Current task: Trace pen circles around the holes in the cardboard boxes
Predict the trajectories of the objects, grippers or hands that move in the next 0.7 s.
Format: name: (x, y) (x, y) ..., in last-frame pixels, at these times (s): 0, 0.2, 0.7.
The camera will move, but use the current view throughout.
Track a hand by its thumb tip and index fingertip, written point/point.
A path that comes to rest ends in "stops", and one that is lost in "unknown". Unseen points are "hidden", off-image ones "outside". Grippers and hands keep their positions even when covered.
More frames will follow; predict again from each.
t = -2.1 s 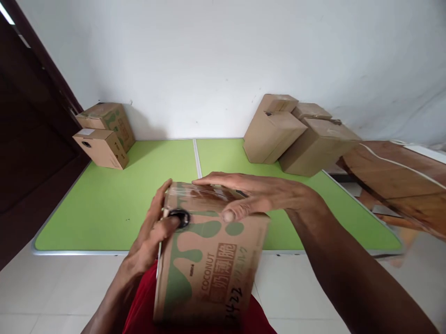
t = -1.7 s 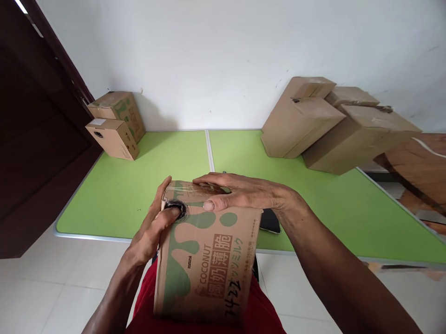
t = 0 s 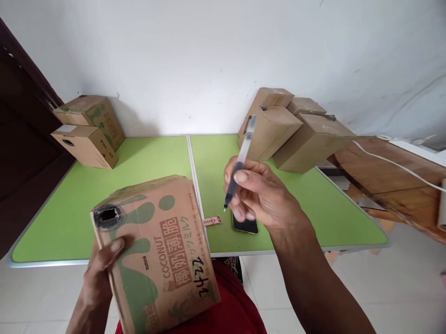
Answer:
green-printed coconut cardboard box: (159, 252) (180, 253) (205, 251)
black gel pen: (240, 162) (261, 181) (301, 252)
left hand: (124, 233)/(129, 229) (147, 229)/(139, 194) (179, 237)/(144, 176)
right hand: (233, 172)/(232, 183) (236, 191)/(236, 198) (244, 250)/(250, 235)

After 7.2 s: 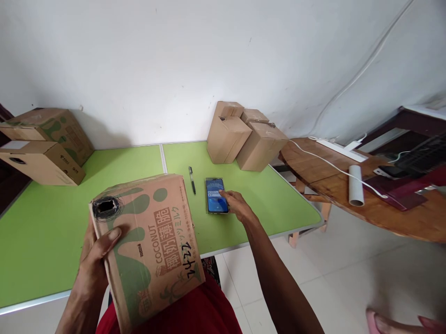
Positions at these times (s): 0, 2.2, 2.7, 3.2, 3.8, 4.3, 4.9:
green-printed coconut cardboard box: (148, 246) (115, 174) (104, 173) (96, 161) (94, 152) stops
plain cardboard box with torn corner: (262, 147) (262, 147) (262, 147) (262, 147) (262, 147) (262, 147) (273, 146)
right hand: (218, 190)/(218, 192) (112, 156)/(125, 152) (114, 190)/(115, 180) (107, 182)/(112, 167) (130, 177)/(131, 166) (252, 162)/(262, 163) (253, 159)/(287, 162)

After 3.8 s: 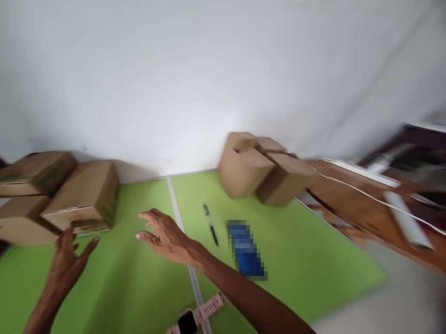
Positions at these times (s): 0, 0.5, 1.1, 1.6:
plain cardboard box with torn corner: (287, 179) (287, 179) (297, 181) (330, 211)
left hand: (100, 233)/(78, 221) (171, 204)/(141, 185) (306, 200)/(277, 172) (306, 217)/(290, 187)
right hand: (135, 235)/(136, 216) (281, 204)/(290, 201) (276, 194)/(318, 197) (348, 234)/(328, 213)

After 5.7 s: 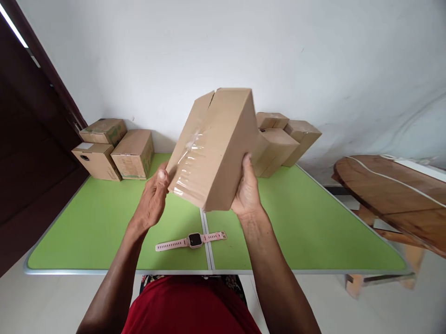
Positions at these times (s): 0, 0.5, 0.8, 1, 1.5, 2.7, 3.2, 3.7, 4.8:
plain cardboard box with torn corner: (213, 150) (192, 158) (192, 168) (205, 169) (195, 174) (186, 201) (188, 204) (201, 202) (181, 206)
left hand: (163, 168)/(175, 164) (176, 165)/(166, 133) (174, 167)/(164, 148) (183, 179)/(172, 158) (177, 173)/(168, 174) (175, 181)/(174, 173) (181, 183)/(181, 179) (199, 219)/(193, 170) (175, 224)/(159, 182)
right hand: (247, 151)/(224, 152) (228, 151)/(225, 150) unknown

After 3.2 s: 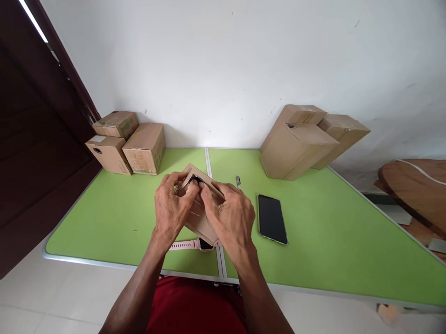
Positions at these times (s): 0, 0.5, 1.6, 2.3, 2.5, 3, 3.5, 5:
plain cardboard box with torn corner: (199, 206) (214, 204) (191, 206) (220, 225) (216, 227) (217, 232) (223, 238) (182, 205)
black gel pen: (238, 183) (238, 183) (239, 182) (293, 225) (270, 235) (256, 241) (290, 235) (237, 207)
smartphone: (272, 218) (272, 218) (272, 218) hidden hidden hidden hidden (270, 207)
left hand: (193, 182)/(192, 178) (211, 223)/(206, 168) (184, 225)/(168, 180) (205, 254)/(181, 186) (204, 257)/(182, 187) (204, 259)/(185, 190) (207, 267)/(186, 195) (181, 236)/(151, 184)
right hand: (204, 185)/(207, 184) (222, 181)/(218, 185) (234, 176)/(241, 186) (251, 211)/(247, 204) (229, 224)/(222, 218) (226, 224)/(211, 224) (252, 223)/(241, 222) (250, 209)/(260, 209)

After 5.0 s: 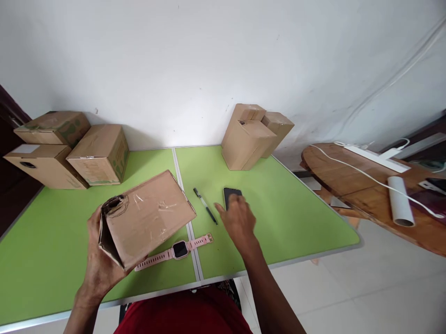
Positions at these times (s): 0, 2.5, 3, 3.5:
plain cardboard box with torn corner: (146, 220) (143, 228) (153, 220) (161, 212)
smartphone: (233, 199) (151, 268) (254, 246) hidden
left hand: (150, 255)/(103, 204) (165, 258)/(142, 202) unknown
right hand: (217, 204)/(225, 202) (192, 221)/(148, 249) (274, 218)/(225, 224) unknown

